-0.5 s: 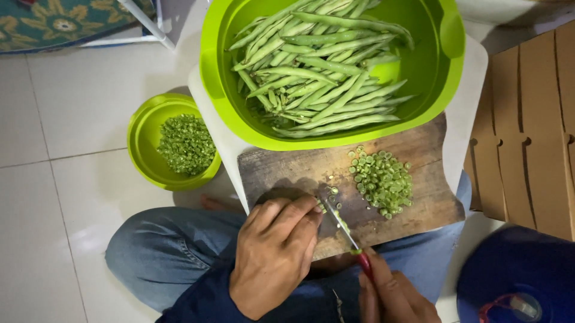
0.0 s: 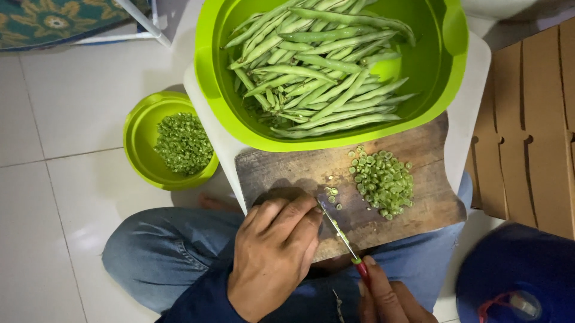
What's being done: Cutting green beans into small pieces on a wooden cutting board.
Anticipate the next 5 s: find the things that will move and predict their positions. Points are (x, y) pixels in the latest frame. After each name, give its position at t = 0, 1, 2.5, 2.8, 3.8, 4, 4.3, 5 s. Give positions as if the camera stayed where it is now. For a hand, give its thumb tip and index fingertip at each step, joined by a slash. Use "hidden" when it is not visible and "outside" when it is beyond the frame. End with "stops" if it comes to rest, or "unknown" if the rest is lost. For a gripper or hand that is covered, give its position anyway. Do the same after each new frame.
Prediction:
small red-handled knife: (350, 249) (335, 228) (347, 239) (343, 250) (337, 228) (349, 232) (343, 244) (336, 226)
left hand: (318, 232)/(321, 214) (313, 230)/(318, 214) (311, 226)/(313, 217) (311, 226)/(311, 220) (308, 232)/(307, 221) stops
right hand: (366, 284)/(369, 260) (350, 266)/(350, 239) (359, 273)/(364, 254) (359, 284)/(362, 259) (353, 267)/(356, 240) (362, 266)/(365, 243) (360, 279)/(362, 254) (352, 268)/(354, 238)

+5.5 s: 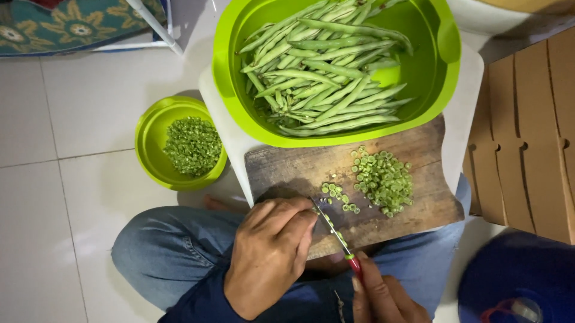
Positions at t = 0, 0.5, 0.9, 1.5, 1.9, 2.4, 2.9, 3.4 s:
small red-handled knife: (345, 248) (347, 238) (343, 246) (332, 231) (336, 233) (338, 233) (334, 227) (351, 224)
small bunch of green beans: (312, 209) (312, 206) (310, 210) (308, 214) (300, 228) (313, 217) (307, 213) (313, 199)
left hand: (310, 227)/(313, 215) (310, 228)/(314, 216) (308, 228)/(313, 215) (311, 228)/(309, 223) (313, 218)/(312, 207) (326, 216)/(308, 206) (312, 231)/(308, 212) (310, 209)/(310, 204)
right hand: (357, 280)/(361, 256) (363, 272)/(364, 248) (357, 278)/(357, 255) (345, 269)/(347, 243) (350, 271)/(352, 243) (352, 273)/(355, 244) (348, 266)/(350, 238) (362, 264)/(363, 235)

